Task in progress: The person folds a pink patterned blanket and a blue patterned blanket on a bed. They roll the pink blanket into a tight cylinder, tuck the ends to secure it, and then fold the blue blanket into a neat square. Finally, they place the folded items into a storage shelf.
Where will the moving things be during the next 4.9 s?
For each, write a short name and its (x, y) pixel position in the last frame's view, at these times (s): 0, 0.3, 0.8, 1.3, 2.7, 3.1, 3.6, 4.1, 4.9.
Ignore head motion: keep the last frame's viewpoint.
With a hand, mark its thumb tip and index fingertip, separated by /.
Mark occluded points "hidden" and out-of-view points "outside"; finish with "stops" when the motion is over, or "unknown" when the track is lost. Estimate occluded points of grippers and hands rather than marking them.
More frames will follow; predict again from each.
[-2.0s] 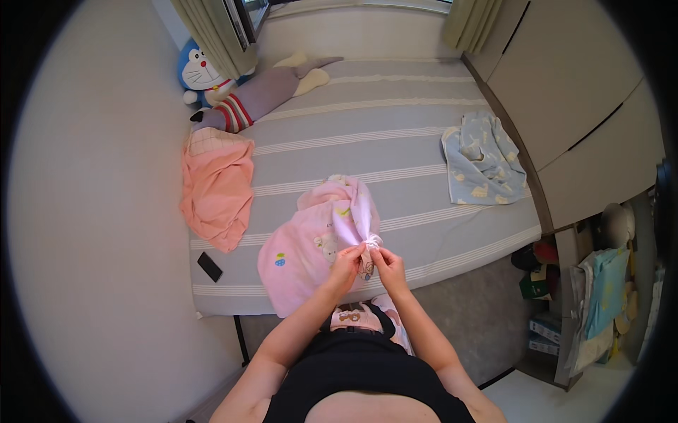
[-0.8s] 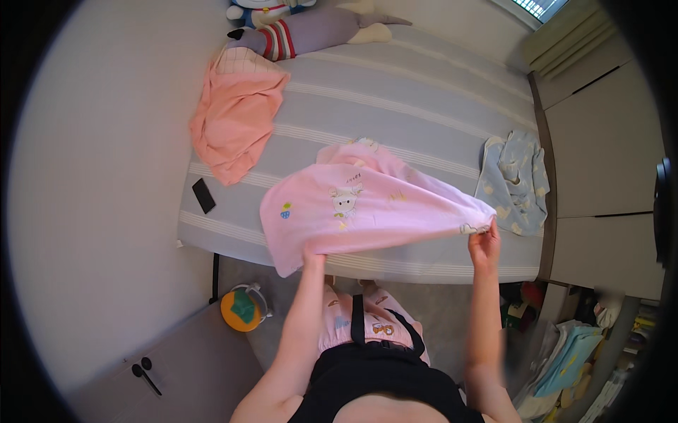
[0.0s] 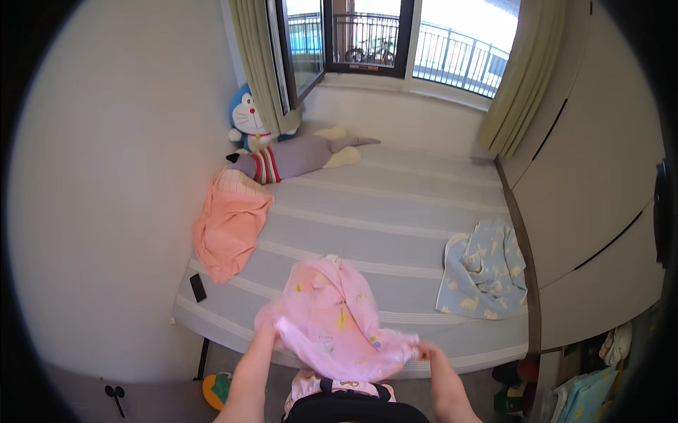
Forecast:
pink patterned blanket: (334, 319) (358, 215) (359, 286) (352, 266) (346, 296) (345, 296) (339, 309) (329, 299) (347, 244)
left hand: (276, 312)/(278, 310) (252, 191)/(251, 183) (267, 315)/(256, 310) (255, 239)/(258, 237) (265, 302)/(262, 300) (276, 290)/(272, 290) (247, 275)/(251, 278) (217, 281)/(220, 281) (224, 256)/(224, 251)
right hand: (414, 335)/(412, 338) (511, 235)/(504, 226) (451, 347)/(448, 349) (479, 277)/(475, 280) (422, 310)/(429, 308) (426, 300)/(426, 304) (458, 305)/(452, 306) (464, 322)/(457, 320) (496, 286)/(491, 282)

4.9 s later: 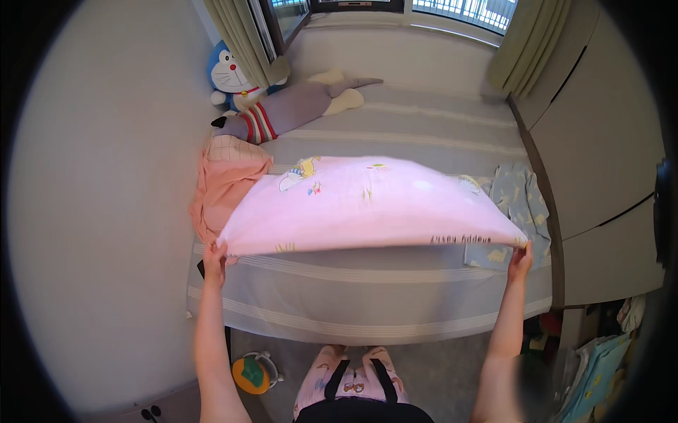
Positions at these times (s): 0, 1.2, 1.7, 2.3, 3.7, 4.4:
pink patterned blanket: (369, 207) (360, 283) (351, 282) (347, 282) (345, 280) (343, 278)
left hand: (224, 245)/(222, 238) (306, 289)/(309, 287) (315, 292)/(313, 297) (307, 293)/(308, 295) (302, 296)/(299, 295) (295, 295)/(289, 292)
right hand: (530, 242)/(524, 237) (319, 272)/(322, 267) (326, 295)/(319, 289) (320, 297)/(325, 299) (317, 297)/(316, 296) (312, 305)/(303, 303)

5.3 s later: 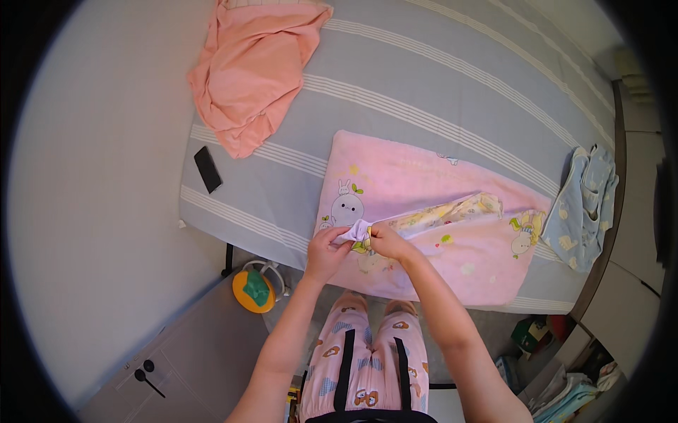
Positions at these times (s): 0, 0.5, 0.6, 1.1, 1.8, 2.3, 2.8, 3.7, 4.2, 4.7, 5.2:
pink patterned blanket: (426, 220) (427, 220) (426, 221) (431, 222) (441, 223) (458, 229) (457, 228) (444, 222) (442, 221) (502, 167) (441, 269)
left hand: (346, 240)/(346, 229) (317, 197)/(322, 192) (312, 183)/(318, 177) (386, 198)/(397, 192) (435, 210)/(438, 206) (461, 206)/(461, 196) (425, 179)/(422, 173) (334, 150)/(326, 146) (346, 169)/(341, 167) (283, 128)/(282, 104) (206, 213)/(214, 186)
right hand: (362, 239)/(355, 238) (417, 227)/(420, 223) (438, 215)/(440, 210) (426, 234)/(421, 232) (520, 227)/(531, 222) (539, 225)/(537, 224) (537, 220)/(535, 219) (544, 220)/(545, 221) (534, 223)/(532, 222) (583, 247)/(584, 230) (560, 281)/(563, 271)

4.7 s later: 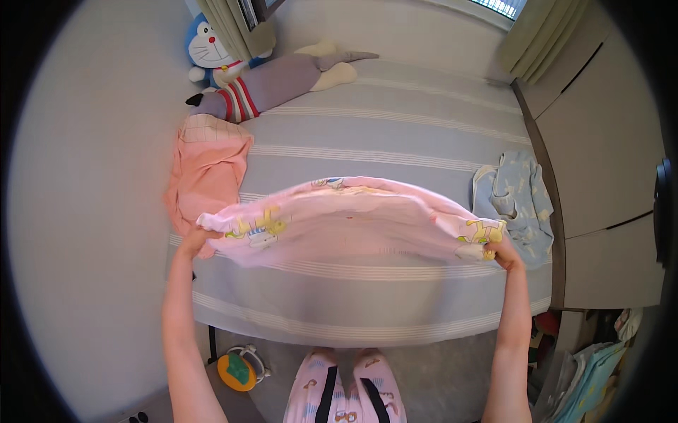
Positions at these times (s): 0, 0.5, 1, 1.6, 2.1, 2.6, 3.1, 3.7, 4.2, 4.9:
pink patterned blanket: (352, 220) (328, 302) (353, 231) (357, 260) (351, 259) (304, 260) (313, 263) (381, 315) (498, 389) hidden
left hand: (219, 231)/(218, 218) (183, 283)/(187, 268) (198, 252)/(196, 246) (287, 292)/(290, 281) (332, 307)/(337, 302) (265, 294)/(270, 294) (274, 294)/(258, 290) (347, 334)/(344, 319) (488, 381)/(493, 369) unknown
right hand: (487, 245)/(484, 231) (479, 283)/(479, 274) (515, 243)/(516, 238) (457, 289)/(468, 290) (442, 276)/(441, 269) (281, 316)/(281, 295) (358, 283)/(366, 282) (411, 342)/(420, 337) (491, 412)/(499, 405) unknown

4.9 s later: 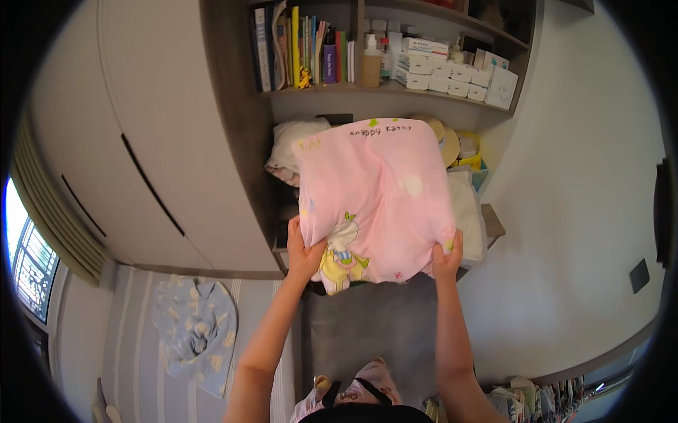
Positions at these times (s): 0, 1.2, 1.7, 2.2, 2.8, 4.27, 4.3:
pink patterned blanket: (376, 201) (346, 245) stops
blue animal-print blanket: (196, 331) (196, 331) (196, 331) (194, 334) (192, 354) outside outside
left hand: (323, 239)/(313, 219) (267, 306)/(262, 297) (244, 395)/(239, 392) (250, 378)/(244, 377) (226, 391)/(230, 385) unknown
right hand: (438, 246)/(450, 227) (282, 280)/(275, 274) (249, 359)/(246, 356) (238, 317)/(243, 317) (243, 358)/(250, 360) (181, 312)/(178, 314) (190, 316)/(188, 318)

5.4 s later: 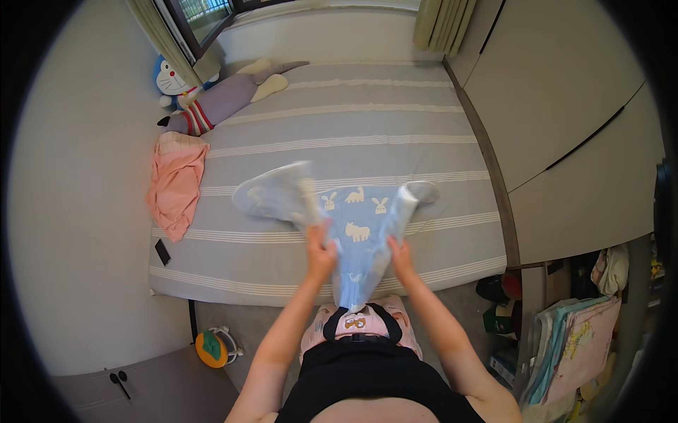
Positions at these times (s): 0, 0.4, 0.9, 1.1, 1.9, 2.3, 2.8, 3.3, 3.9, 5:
blue animal-print blanket: (352, 227) (352, 230) (356, 232) (357, 234) (372, 219) (367, 229) (370, 229) (351, 151) (356, 251) (349, 233)
left hand: (325, 243)/(324, 222) (360, 274)/(365, 258) (357, 246)/(353, 247) (370, 263)/(372, 255) (343, 269)/(337, 267) (290, 245)/(287, 241) (282, 207)/(284, 201) (249, 221)/(255, 205) (289, 324)/(295, 320) (299, 257)/(285, 256)
right hand: (390, 240)/(388, 235) (377, 253)/(376, 251) (382, 262)/(380, 257) (390, 261)/(390, 253) (437, 200)/(443, 178) (474, 235)/(474, 231) (456, 230)/(454, 232) (467, 204)/(464, 206) (434, 308)/(432, 311) (406, 244)/(416, 243)

